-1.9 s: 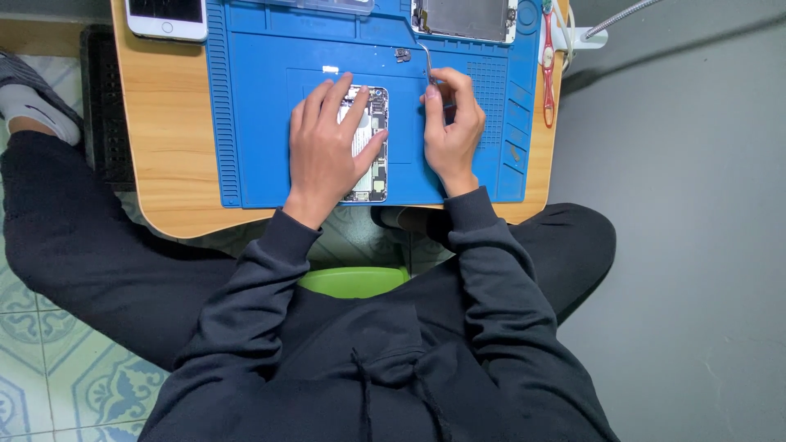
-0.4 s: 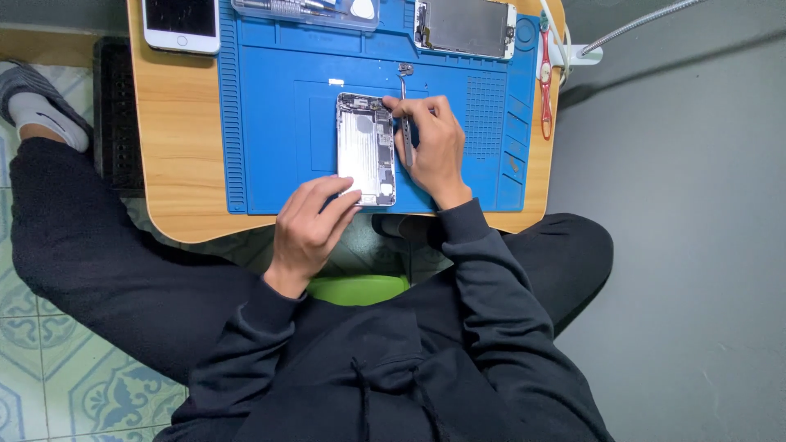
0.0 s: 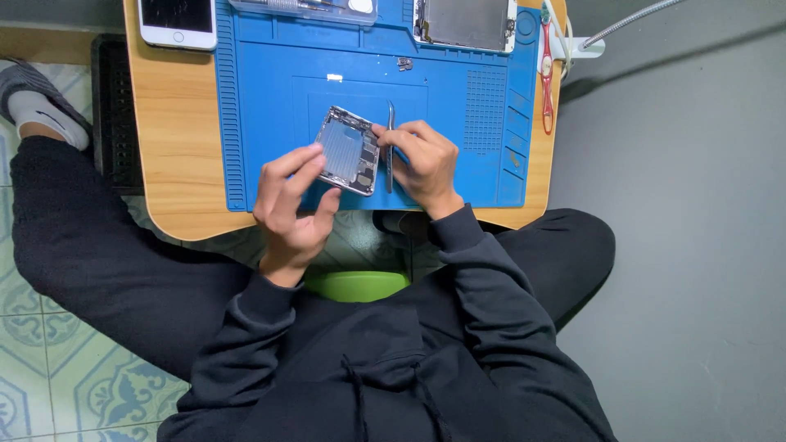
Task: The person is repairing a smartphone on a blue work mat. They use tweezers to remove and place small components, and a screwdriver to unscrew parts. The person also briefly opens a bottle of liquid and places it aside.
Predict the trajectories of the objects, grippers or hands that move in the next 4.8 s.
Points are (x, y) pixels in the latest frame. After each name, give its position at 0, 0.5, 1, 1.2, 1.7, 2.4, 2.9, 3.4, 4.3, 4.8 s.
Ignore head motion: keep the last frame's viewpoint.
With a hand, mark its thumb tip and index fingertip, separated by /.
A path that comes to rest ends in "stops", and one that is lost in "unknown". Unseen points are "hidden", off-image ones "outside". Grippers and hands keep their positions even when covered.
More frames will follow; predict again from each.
open smartphone housing: (348, 151) (323, 153) (314, 145) (319, 144) (328, 137) (325, 133) (342, 105) (358, 116) (365, 108) (360, 115)
curved metal tweezers: (389, 147) (371, 166) (422, 126) (440, 95) (412, 65) (411, 65) (459, 102) (431, 122) (442, 129) (424, 158)
left hand: (340, 188)/(325, 156) (363, 164)/(298, 107) (355, 163)/(304, 93) (352, 165)/(304, 90) (354, 164)/(315, 97) (339, 148)/(291, 112) (360, 133)/(365, 128) (373, 134)/(375, 135) (375, 126)/(379, 131) (370, 131)/(375, 129)
right hand: (378, 137)/(381, 144) (361, 161)/(359, 161) (407, 127)/(409, 112) (427, 89)/(424, 86) (399, 58)/(394, 64) (397, 59)/(394, 60) (440, 92)/(429, 103) (412, 117)/(402, 126) (427, 124)/(419, 129) (400, 144)/(394, 150)

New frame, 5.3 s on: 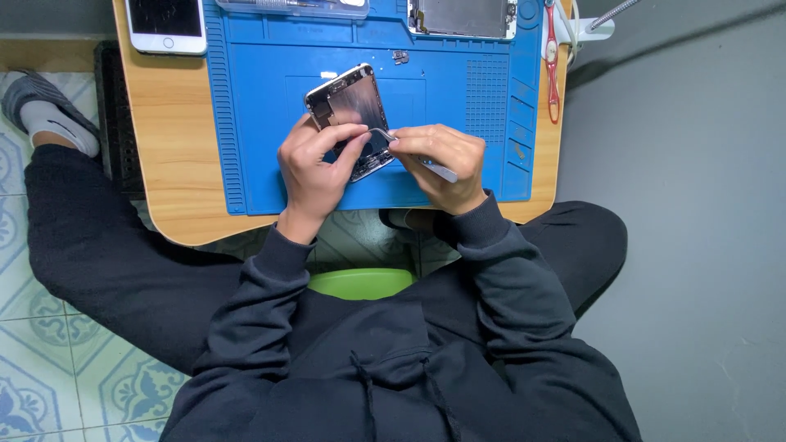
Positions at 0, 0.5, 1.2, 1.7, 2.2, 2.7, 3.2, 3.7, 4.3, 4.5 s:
open smartphone housing: (351, 122) (349, 121) (348, 122) (349, 122) (342, 116) (308, 136) (285, 136) (310, 153) (316, 148) (316, 147)
curved metal tweezers: (418, 157) (413, 158) (413, 158) (415, 146) (432, 125) (467, 119) (465, 110) (460, 116) stops
left hand: (366, 129)/(366, 128) (365, 130)/(365, 130) (366, 130)/(366, 129) (367, 130)/(366, 125) (351, 114)/(353, 108) (303, 125)/(277, 98) (266, 128)/(209, 100) (261, 125)/(249, 131) stops
right hand: (390, 143)/(384, 147) (385, 148)/(380, 151) (384, 146)/(380, 148) (392, 138)/(390, 139) (415, 119)/(411, 120) (456, 107)/(455, 95) (450, 130)/(457, 105) (443, 140)/(455, 118) (417, 190)/(425, 167) (397, 204)/(411, 178)

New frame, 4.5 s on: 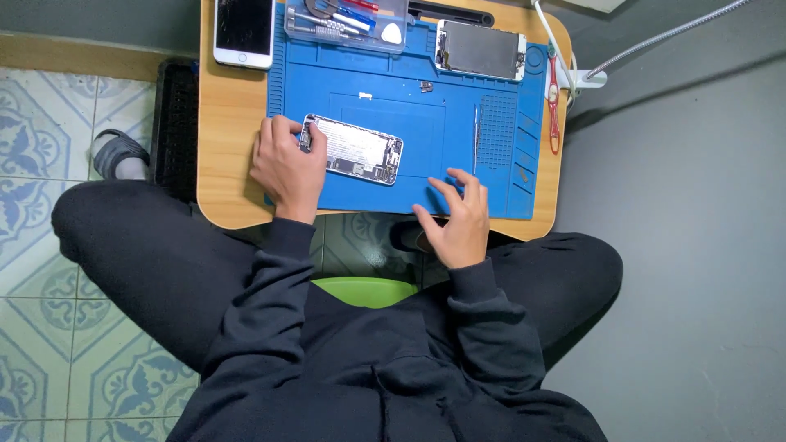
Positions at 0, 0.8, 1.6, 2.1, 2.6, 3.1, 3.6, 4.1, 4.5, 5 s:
left hand: (309, 126)/(298, 129) (310, 125)/(298, 130) (316, 124)/(298, 112) unknown
right hand: (415, 205)/(431, 183) (402, 213)/(413, 187) (404, 221)/(414, 186) (532, 327)/(546, 313) (557, 383)/(584, 358) (569, 389)/(596, 368) (552, 373)/(576, 348) (552, 371)/(576, 345) (503, 343)/(507, 320) (399, 365)/(399, 354)

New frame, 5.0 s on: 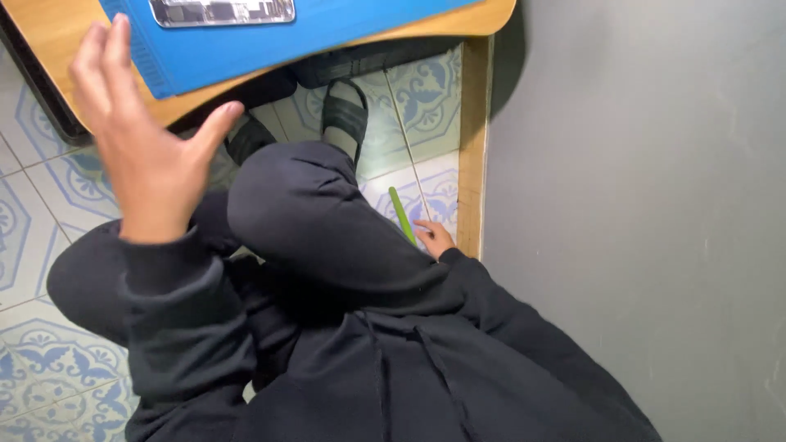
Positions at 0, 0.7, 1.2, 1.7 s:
left hand: (237, 88)/(120, 15) (199, 133)/(133, 92) (180, 70)/(123, 28) (218, 83)/(165, 29)
right hand: (417, 226)/(415, 216) (417, 134)/(419, 121) (408, 96)/(429, 85) (405, 95)/(421, 81)

